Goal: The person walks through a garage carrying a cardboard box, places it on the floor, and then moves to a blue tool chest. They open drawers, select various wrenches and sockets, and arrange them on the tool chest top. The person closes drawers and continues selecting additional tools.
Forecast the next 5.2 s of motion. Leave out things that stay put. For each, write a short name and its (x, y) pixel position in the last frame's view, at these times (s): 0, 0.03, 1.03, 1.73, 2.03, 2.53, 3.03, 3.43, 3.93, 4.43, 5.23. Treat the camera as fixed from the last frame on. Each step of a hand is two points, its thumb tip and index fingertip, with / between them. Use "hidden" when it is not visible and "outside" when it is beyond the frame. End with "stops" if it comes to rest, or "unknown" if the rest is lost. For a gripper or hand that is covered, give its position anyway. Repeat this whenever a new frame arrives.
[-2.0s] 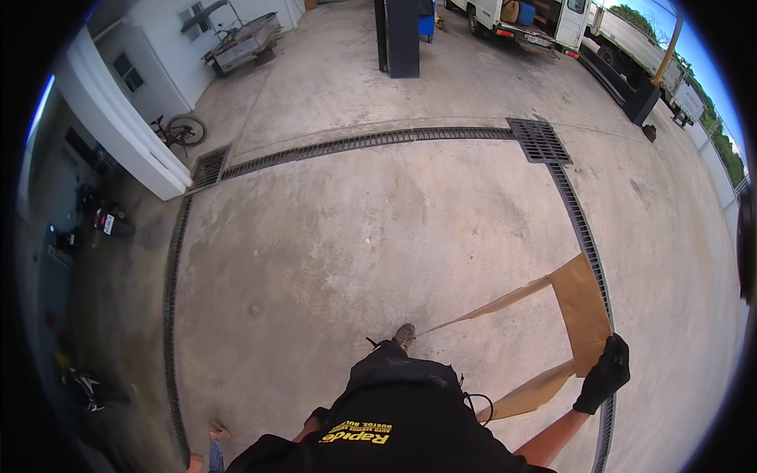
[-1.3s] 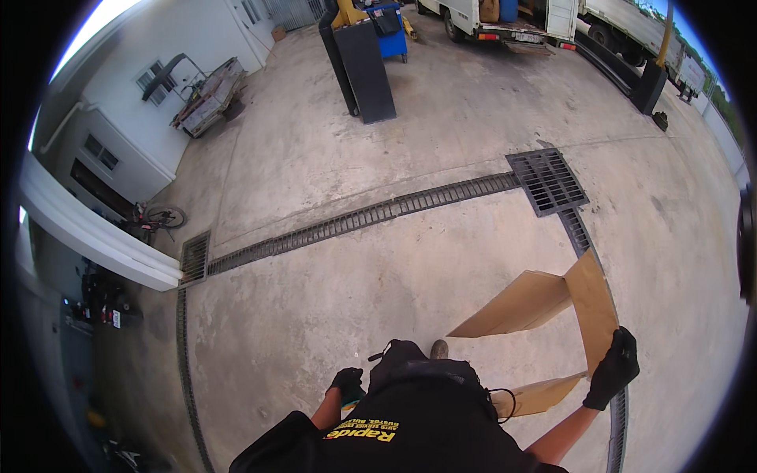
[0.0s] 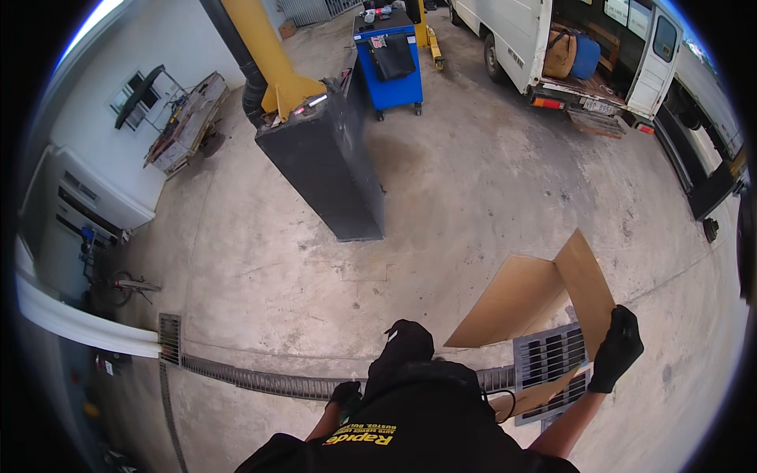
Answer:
flattened printed cardboard box: (562, 296) (558, 279) (507, 44) (475, 3) (476, 0) outside (453, 0) (456, 5) (461, 11) (463, 18) (456, 14)
green and yellow rag: hidden hidden (425, 95) (435, 21) (429, 10) outside outside outside (443, 8) (430, 4) outside
left hand: (361, 394)/(357, 389) (362, 392)/(358, 389) (434, 79)/(438, 92) (458, 19)/(453, 17) (445, 11)/(445, 8) outside outside (444, 0)/(447, 0) (455, 9)/(457, 10) (442, 4)/(443, 5) outside
right hand: (620, 326)/(619, 321) (619, 298)/(617, 295) (545, 37)/(545, 45) outside (500, 1)/(499, 3) (486, 2)/(486, 5) (479, 5)/(479, 7) (478, 14)/(479, 16) (472, 13)/(474, 15) (463, 17)/(464, 19) (458, 12)/(461, 14)

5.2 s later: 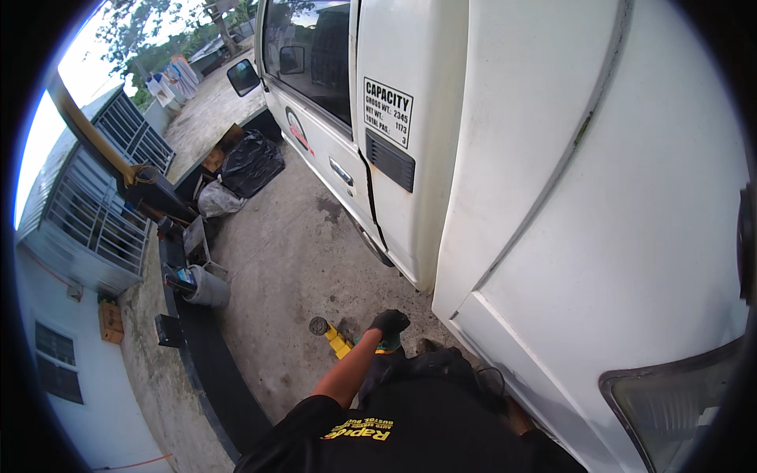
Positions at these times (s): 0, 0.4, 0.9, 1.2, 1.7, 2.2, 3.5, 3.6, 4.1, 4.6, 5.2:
flattened printed cardboard box: (497, 422) (488, 425) (437, 390) (422, 368) (408, 347) (400, 372) (394, 364) (396, 362) (391, 354) (400, 354) (405, 335)
green and yellow rag: (386, 348) (369, 336) (349, 322) (358, 313) (360, 301) (355, 297) (372, 291) (383, 297) (415, 293) (375, 312) (395, 288)
left hand: (405, 322)/(404, 322) (396, 299)/(395, 297) (394, 325)/(378, 337) (394, 314)/(388, 322) (386, 306)/(384, 309) (381, 307)/(377, 313) (400, 298)/(396, 300) (407, 305)/(404, 305) (437, 299)/(434, 299) (397, 320)/(392, 322) (415, 293)/(410, 290)
right hand: (489, 397)/(491, 389) (466, 384)/(471, 382) (397, 348)/(399, 348) (371, 328)/(377, 327) (362, 361)/(349, 362) (326, 381)/(323, 383) (262, 360)/(267, 372) (262, 361)/(267, 373) (317, 339)/(320, 348) (338, 356)/(334, 357) (368, 333)/(366, 331)

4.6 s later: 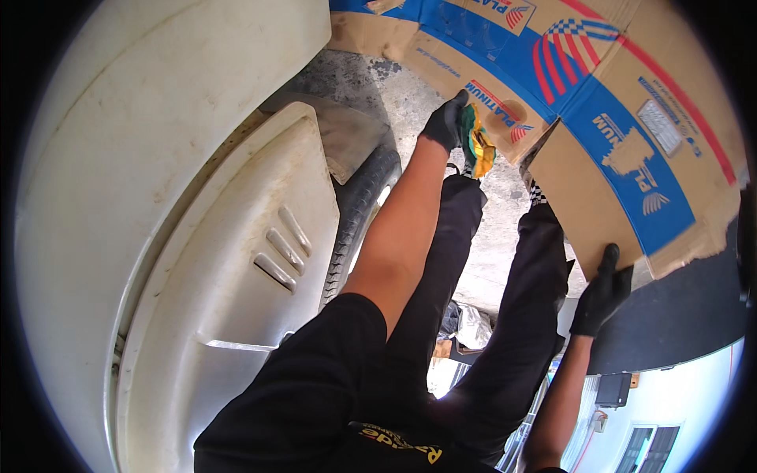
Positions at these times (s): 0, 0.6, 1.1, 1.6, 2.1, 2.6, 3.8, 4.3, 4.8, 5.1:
flattened printed cardboard box: (556, 83) (478, 73) (468, 60) hidden hidden hidden hidden hidden hidden hidden
green and yellow rag: (475, 142) (408, 125) (463, 183) (472, 232) (584, 392) hidden hidden hidden hidden hidden
left hand: (461, 88)/(473, 92) (385, 87)/(392, 96) (465, 143)/(466, 137) (458, 183)/(471, 170) (623, 380)/(622, 361) unknown
right hand: (614, 242)/(614, 235) (532, 169)/(528, 168) (534, 158)/(534, 157) (575, 222)/(574, 212) (571, 399)/(594, 377) unknown

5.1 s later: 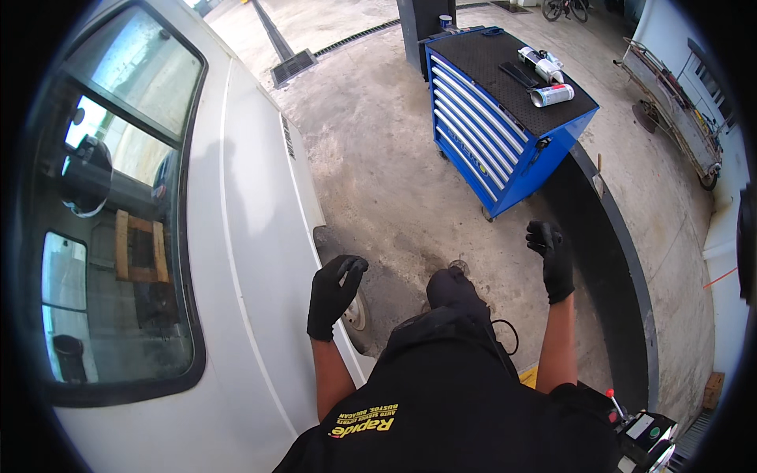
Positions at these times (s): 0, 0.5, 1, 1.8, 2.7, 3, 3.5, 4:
bunch of keys with yellow tag: hidden (536, 90) (536, 90) (541, 99) (486, 50) (474, 60) (469, 57) (465, 57)
left hand: (360, 268)/(362, 264) (353, 156)/(356, 158) (362, 88)/(364, 91) (376, 65)/(377, 67) (479, 69)/(483, 70) (463, 65)/(467, 65) (458, 58)/(461, 63) (452, 56)/(455, 61)
right hand: (543, 225)/(529, 223) (513, 154)/(510, 149) (517, 152)/(515, 146) (531, 126)/(537, 134) (488, 74)/(486, 84) (514, 88)/(529, 81) (501, 87)/(527, 89) (492, 95)/(517, 93)

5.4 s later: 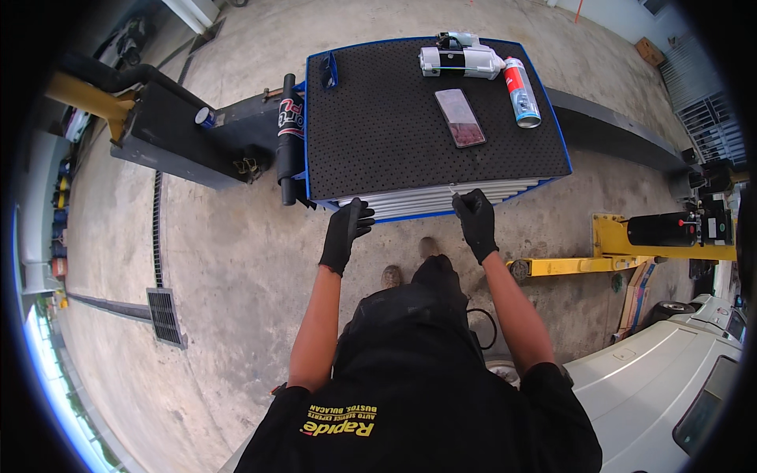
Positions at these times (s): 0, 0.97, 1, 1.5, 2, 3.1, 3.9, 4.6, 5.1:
bunch of keys with yellow tag: hidden (432, 232) (432, 233) (448, 230) (449, 226) (444, 202) (444, 206) (385, 125) (385, 125)
blue drawer of sockets: (444, 193) (444, 193) (444, 193) (444, 193) (444, 193) (444, 193) (438, 188) (441, 200) (445, 215)
left hand: (356, 199)/(367, 204) (429, 252)/(423, 239) (430, 251)/(424, 239) (433, 240)/(435, 229) (436, 226)/(439, 219) (316, 254)/(323, 251) (333, 197)/(349, 187) (340, 214)/(356, 210) (342, 248)/(355, 249)
right hand: (456, 197)/(460, 205) (455, 222)/(441, 208) (455, 224)/(441, 211) (468, 232)/(458, 223) (447, 233)/(449, 223) (453, 188)/(443, 197) (459, 189)/(444, 197) (472, 217)/(467, 219) (464, 243)/(461, 247)

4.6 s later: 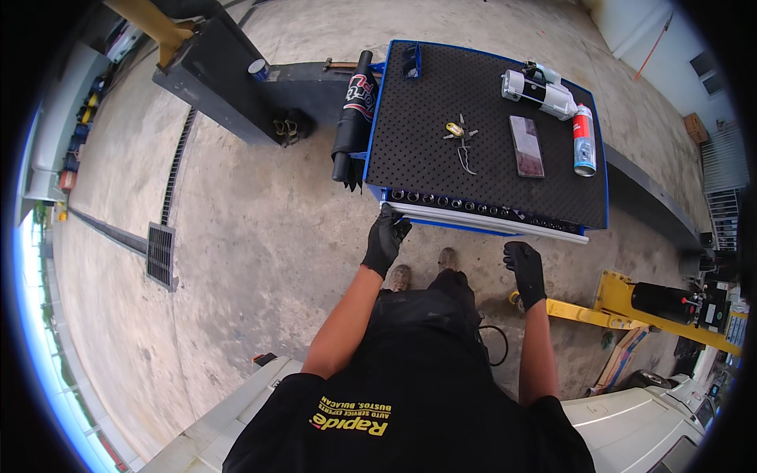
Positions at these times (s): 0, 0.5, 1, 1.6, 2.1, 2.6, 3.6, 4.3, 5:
blue drawer of wrenches: (485, 219) (485, 219) (485, 219) (482, 217) (470, 246) (471, 250) stops
silver combination wrench: hidden hidden hidden hidden (396, 230) (393, 238) (381, 222) (352, 243) (351, 236)
left hand: (383, 204)/(398, 205) (378, 239)/(388, 243) (378, 201)/(383, 210) (387, 223)/(389, 222) (400, 264)/(398, 255) (394, 268)/(397, 262) (347, 241)/(356, 240) (321, 264)/(329, 259) (327, 264)/(332, 242)
right hand: (512, 244)/(505, 245) (495, 266)/(490, 269) (498, 225)/(487, 227) (495, 214)/(483, 215) (489, 283)/(479, 285) (486, 297)/(476, 299) (459, 277)/(466, 266) (414, 261)/(417, 241) (443, 253)/(439, 239)

